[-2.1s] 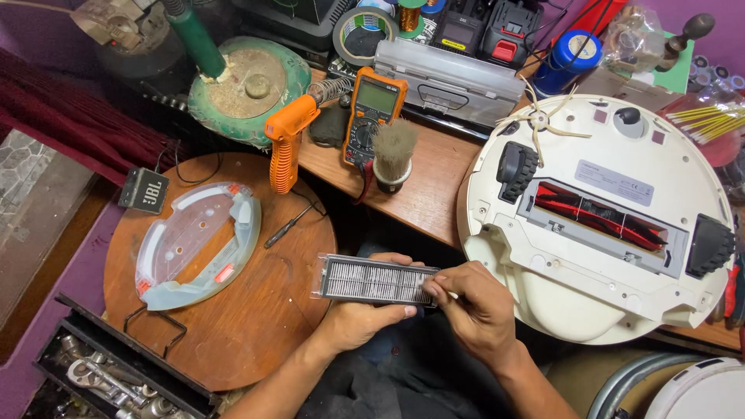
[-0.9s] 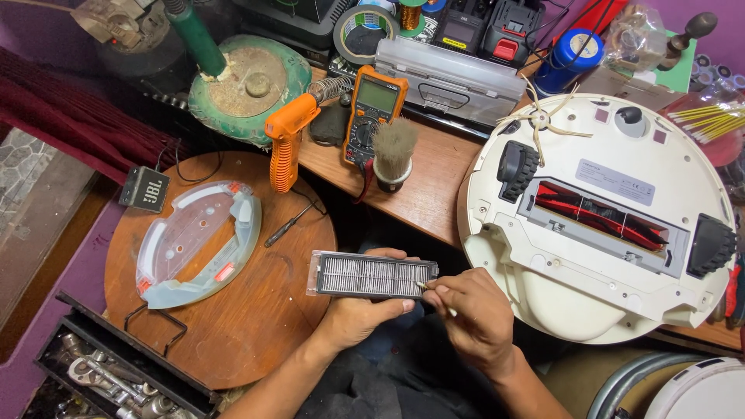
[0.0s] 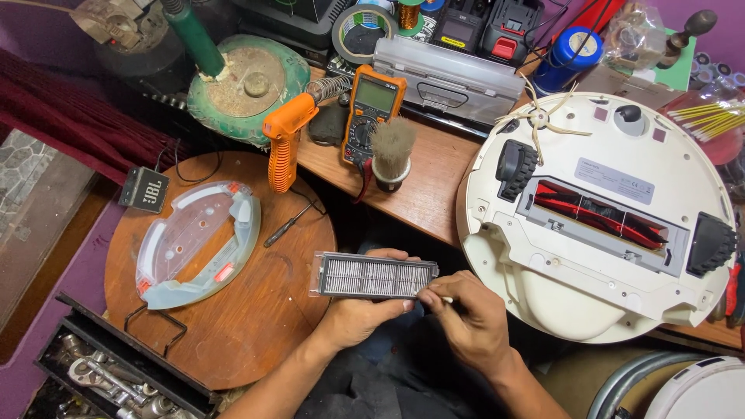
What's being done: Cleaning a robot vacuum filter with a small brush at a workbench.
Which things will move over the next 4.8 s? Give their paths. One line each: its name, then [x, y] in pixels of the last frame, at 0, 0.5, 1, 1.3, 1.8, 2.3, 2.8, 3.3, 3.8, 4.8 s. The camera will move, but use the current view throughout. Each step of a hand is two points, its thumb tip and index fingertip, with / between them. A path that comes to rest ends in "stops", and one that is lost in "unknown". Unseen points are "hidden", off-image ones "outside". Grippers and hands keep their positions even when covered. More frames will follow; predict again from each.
yellow-stemmed cotton swab: [436, 294] [434, 295] [451, 282] [447, 281] [436, 293] [438, 276] [433, 281] [433, 286] [453, 273] [438, 294]
left hand: [410, 303]/[404, 257] [410, 301]/[404, 256] [414, 307]/[409, 259] [415, 308]/[410, 260] [413, 308]/[408, 259] [409, 320]/[412, 268] [409, 320]/[412, 268] [410, 322]/[413, 270] [410, 317]/[409, 263] [414, 307]/[409, 259]
right hand: [425, 296]/[427, 296] [425, 295]/[429, 299] [447, 280]/[456, 284] [442, 281]/[445, 281] [427, 293]/[430, 290] [431, 269]/[440, 281] [420, 278]/[442, 290] [422, 283]/[439, 293] [448, 270]/[453, 274] [427, 290]/[434, 286]

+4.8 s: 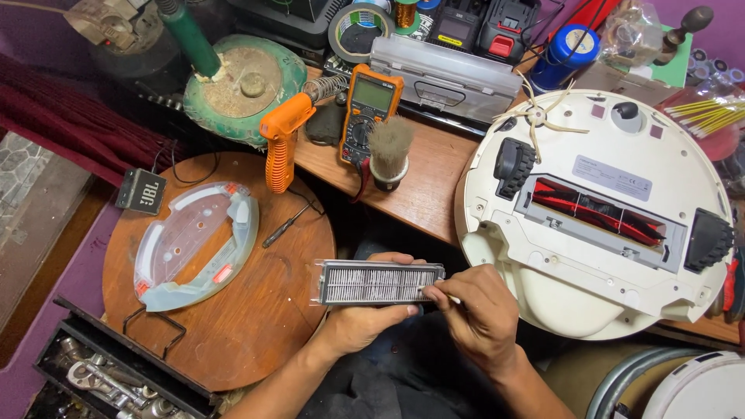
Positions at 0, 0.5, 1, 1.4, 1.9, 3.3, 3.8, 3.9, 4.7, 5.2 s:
rectangular pleated vacuum filter: [380, 284] [371, 276] [374, 308] [373, 294] [373, 283] [376, 282] [382, 287] [381, 284] [374, 277] [380, 282]
yellow-stemmed cotton swab: [440, 294] [444, 292] [497, 310] [459, 302] [445, 298] [426, 302] [437, 274] [435, 274] [442, 284] [440, 283]
left hand: [416, 308]/[410, 260] [408, 302]/[403, 254] [417, 346]/[414, 286] [413, 326]/[408, 273] [410, 310]/[404, 263] [411, 310]/[406, 261] [412, 320]/[416, 270] [412, 319]/[415, 268] [412, 311]/[408, 261] [413, 315]/[414, 265]
right hand: [429, 291]/[436, 287] [439, 286]/[442, 294] [496, 304]/[497, 307] [462, 304]/[452, 293] [443, 288]/[467, 248] [429, 304]/[421, 293] [431, 278]/[431, 266] [430, 275]/[427, 266] [435, 285]/[434, 276] [433, 284]/[430, 277]

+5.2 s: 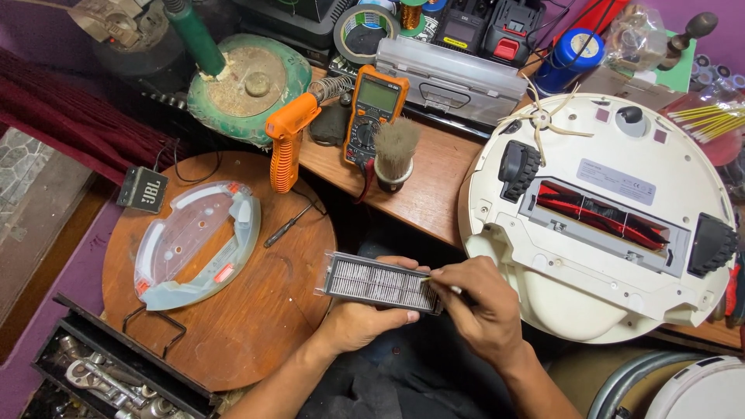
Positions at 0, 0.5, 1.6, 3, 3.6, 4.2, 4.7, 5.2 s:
yellow-stemmed cotton swab: [442, 284] [437, 284] [431, 306] [444, 290] [433, 301] [436, 294] [449, 280] [442, 284]
right hand: [436, 285]/[433, 278] [431, 286]/[428, 279] [428, 311]/[424, 301] [436, 293]/[436, 285] [428, 303]/[423, 301] [425, 297]/[424, 290] [442, 282]/[443, 276] [436, 285]/[436, 280]

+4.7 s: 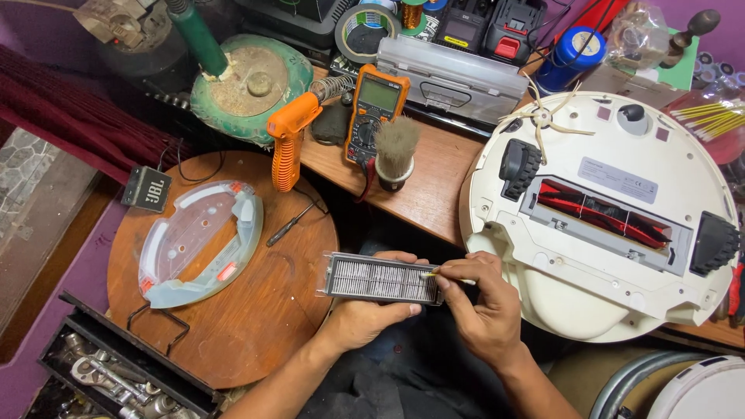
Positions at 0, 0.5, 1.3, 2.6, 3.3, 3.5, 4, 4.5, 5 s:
right hand: [441, 279]/[443, 273] [435, 283]/[435, 278] [432, 276]/[430, 271] [431, 281]/[434, 276] [429, 290]/[436, 288] [444, 275]/[451, 273] [434, 284]/[437, 287] [432, 279]/[437, 277] [436, 281]/[441, 278]

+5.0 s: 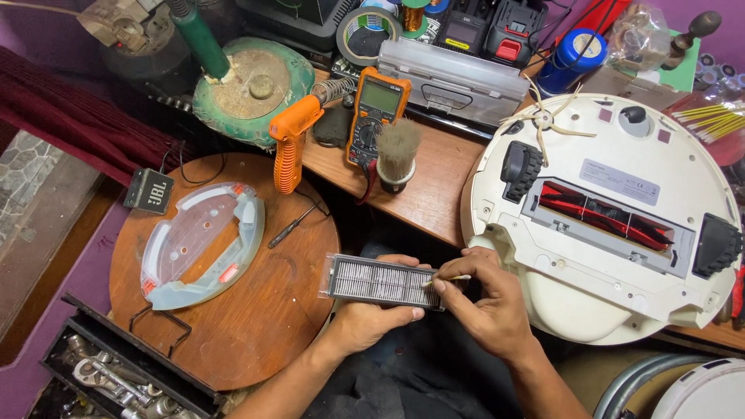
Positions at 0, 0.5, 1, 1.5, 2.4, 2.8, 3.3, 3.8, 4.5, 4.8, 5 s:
yellow-stemmed cotton swab: [447, 280] [439, 295] [425, 304] [437, 289] [442, 281] [440, 283] [439, 276] [434, 271] [432, 280] [435, 281] [445, 275]
right hand: [438, 282]/[442, 280] [432, 294]/[436, 297] [420, 309]/[420, 307] [428, 287]/[433, 286] [434, 281]/[439, 281] [434, 280]/[438, 282] [431, 281]/[432, 278] [441, 261]/[436, 248] [436, 273]/[433, 256] [431, 285]/[433, 274] [444, 277]/[450, 276]

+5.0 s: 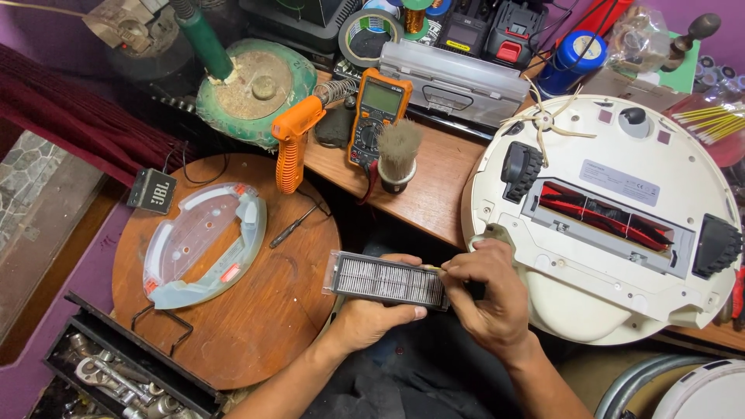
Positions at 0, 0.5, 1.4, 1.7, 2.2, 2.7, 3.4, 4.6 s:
yellow-stemmed cotton swab: [446, 274] [437, 289] [431, 296] [433, 296] [442, 287] [429, 298] [422, 299] [415, 292]
left hand: [424, 311]/[419, 263] [419, 308]/[412, 259] [418, 302]/[410, 257] [418, 304]/[411, 259] [419, 304]/[414, 256] [418, 303]/[411, 256] [420, 301]/[409, 257] [415, 290]/[403, 250]
right hand: [444, 276]/[451, 275] [436, 294]/[441, 293] [426, 295]/[418, 290] [428, 295]/[422, 291] [442, 287]/[437, 282] [431, 293]/[422, 292] [428, 300]/[416, 297] [418, 310]/[410, 299]

